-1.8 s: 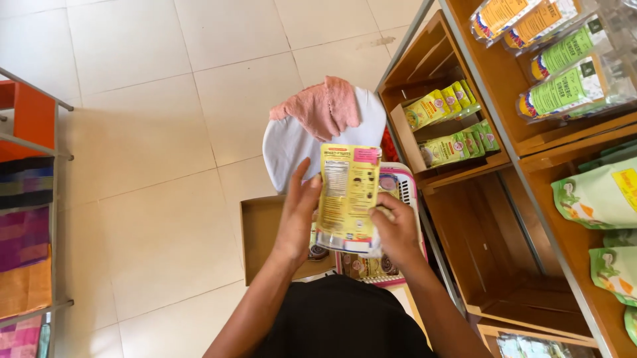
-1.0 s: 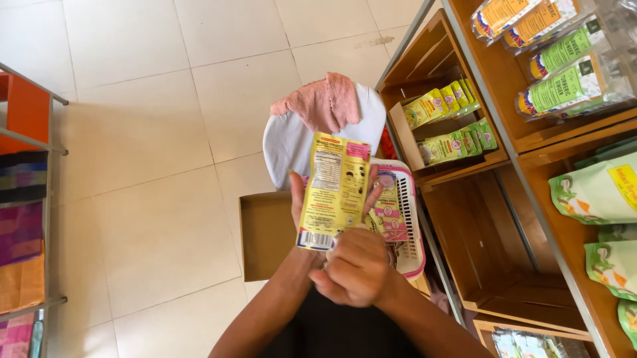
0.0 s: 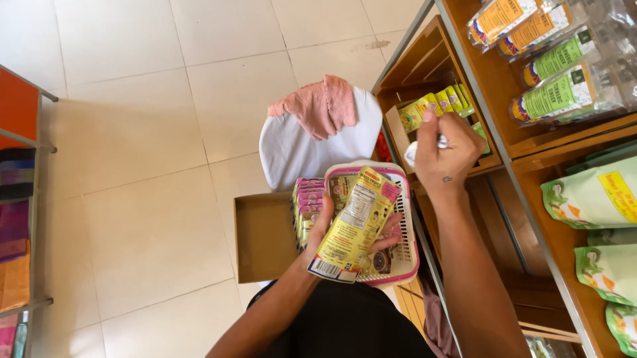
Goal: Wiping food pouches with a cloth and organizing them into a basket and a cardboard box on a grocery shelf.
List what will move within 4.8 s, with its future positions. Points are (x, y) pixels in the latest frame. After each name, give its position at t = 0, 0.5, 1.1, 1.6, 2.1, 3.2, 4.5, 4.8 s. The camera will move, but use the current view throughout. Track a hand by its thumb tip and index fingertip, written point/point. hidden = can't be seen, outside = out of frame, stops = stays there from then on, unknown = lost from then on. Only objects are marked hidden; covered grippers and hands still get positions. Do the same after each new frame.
small white wiping cloth: (422, 149) (383, 201) (352, 244) (326, 252) (322, 236) (352, 260) (310, 200) (300, 192)
yellow and pink mixed fruits pouch: (355, 225) (351, 202) (315, 213) (313, 225) (312, 224) (309, 224) (309, 229) (313, 217)
yellow and brown champorado pouch: hidden hidden hidden (309, 202) (309, 202) (309, 202) (292, 198) (279, 188)
left hand: (324, 195)/(384, 193) (339, 190)/(362, 203) (309, 204)/(295, 185) (308, 238)/(293, 214) (313, 236)/(296, 214) (297, 219)/(296, 213) (302, 229)/(303, 227) (301, 212)/(302, 208)
right hand: (429, 112)/(435, 139) (340, 174)/(348, 195) (335, 222)/(338, 211) (321, 235)/(322, 228) (328, 219)/(328, 208) (349, 246)/(350, 240) (303, 190)/(305, 188) (294, 181)/(295, 176)

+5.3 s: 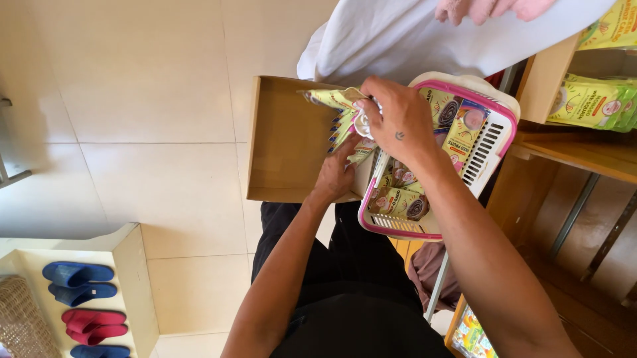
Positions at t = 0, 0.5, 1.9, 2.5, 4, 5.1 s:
small white wiping cloth: (364, 121) (325, 133) (398, 244) hidden hidden hidden
yellow and pink mixed fruits pouch: (361, 152) (382, 190) stops
yellow and brown champorado pouch: (335, 99) (308, 125) (335, 128) stops
yellow and brown champorado pouch: (400, 203) (400, 203) (400, 203) (399, 219) (494, 207) (465, 207)
left hand: (351, 165)/(357, 138) (329, 177)/(312, 151) (342, 201)/(324, 180) (358, 216)/(352, 204) (506, 210)/(545, 246) (505, 236)/(508, 208)
right hand: (359, 101)/(367, 96) (324, 119)/(328, 118) (401, 224)/(402, 221) (410, 224)/(405, 203) (549, 305)/(556, 320) (533, 272)/(510, 249)

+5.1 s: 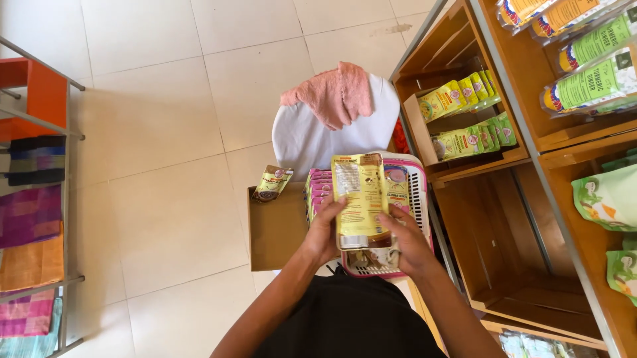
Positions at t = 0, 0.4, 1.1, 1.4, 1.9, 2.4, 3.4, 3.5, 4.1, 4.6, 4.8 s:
small white wiping cloth: hidden (381, 235) (368, 226) (337, 226) (308, 198) (303, 211) (295, 211) (296, 207) (317, 216) (389, 278) (393, 280)
yellow and brown champorado pouch: (360, 201) (351, 195) (340, 216) (309, 219) (290, 190) (291, 195) (283, 195) (283, 193) (274, 188) stops
left hand: (344, 200)/(352, 188) (308, 186)/(360, 184) (346, 229)/(346, 202) (297, 243)/(308, 221) (281, 203)/(272, 177) (281, 200)/(274, 189) (277, 198)/(274, 187) (277, 196)/(273, 184) (274, 191)/(265, 179) (274, 195)/(264, 187) (276, 194)/(265, 186)
right hand: (378, 217)/(370, 211) (364, 223)/(373, 228) (354, 189)/(354, 190) (326, 221)/(326, 214) (303, 191)/(301, 188) (297, 205)/(309, 193) (284, 203)/(291, 191) (285, 201)/(293, 185) (315, 211)/(323, 205) (396, 255)/(391, 258) (394, 261)/(391, 260)

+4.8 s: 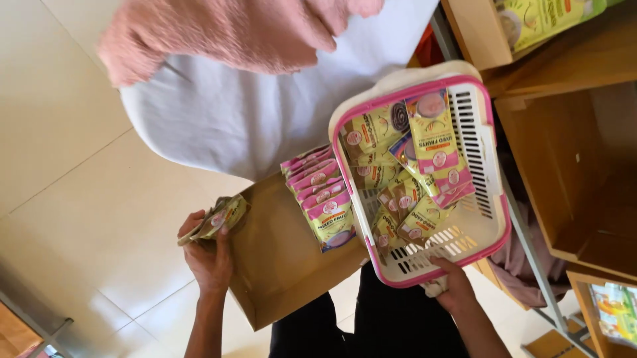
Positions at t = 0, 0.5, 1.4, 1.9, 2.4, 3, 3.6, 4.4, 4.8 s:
small white wiping cloth: (435, 286) (439, 288) (484, 268) (446, 200) (458, 209) outside outside outside outside
yellow and brown champorado pouch: (219, 215) (223, 212) (223, 206) (241, 221) stops
yellow and brown champorado pouch: (214, 223) (219, 218) (221, 213) (243, 227) stops
yellow and pink mixed fruits pouch: (432, 133) (432, 133) (432, 133) (430, 157) (432, 183) (447, 346) outside outside (357, 343)
left hand: (225, 227)/(201, 218) (229, 226)/(203, 215) (213, 227)/(189, 215) (218, 247)/(178, 237) (305, 284)/(289, 261) (433, 316)/(512, 309) (401, 343)/(489, 340) outside (310, 352)/(380, 311)
right hand: (434, 258)/(427, 253) (444, 256)/(439, 252) (485, 253)/(492, 241) (432, 194)/(455, 180) (451, 194)/(457, 185) outside outside outside outside

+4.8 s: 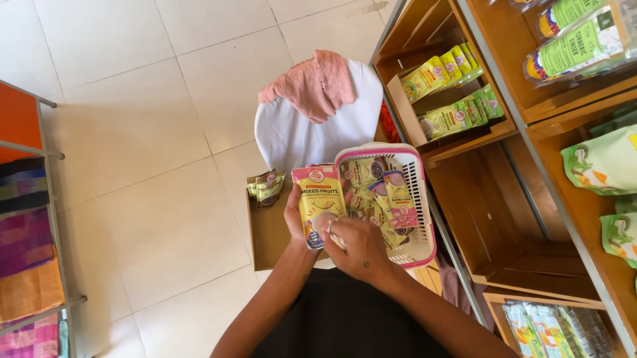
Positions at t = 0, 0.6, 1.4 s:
small white wiping cloth: (336, 237) (340, 212) (357, 212)
yellow and pink mixed fruits pouch: (320, 206) (333, 195) (340, 189)
left hand: (298, 182)/(328, 170) (320, 183)/(345, 180) (330, 182)/(327, 169)
right hand: (324, 233)/(327, 232) (324, 219)/(334, 200) (344, 208)/(354, 205)

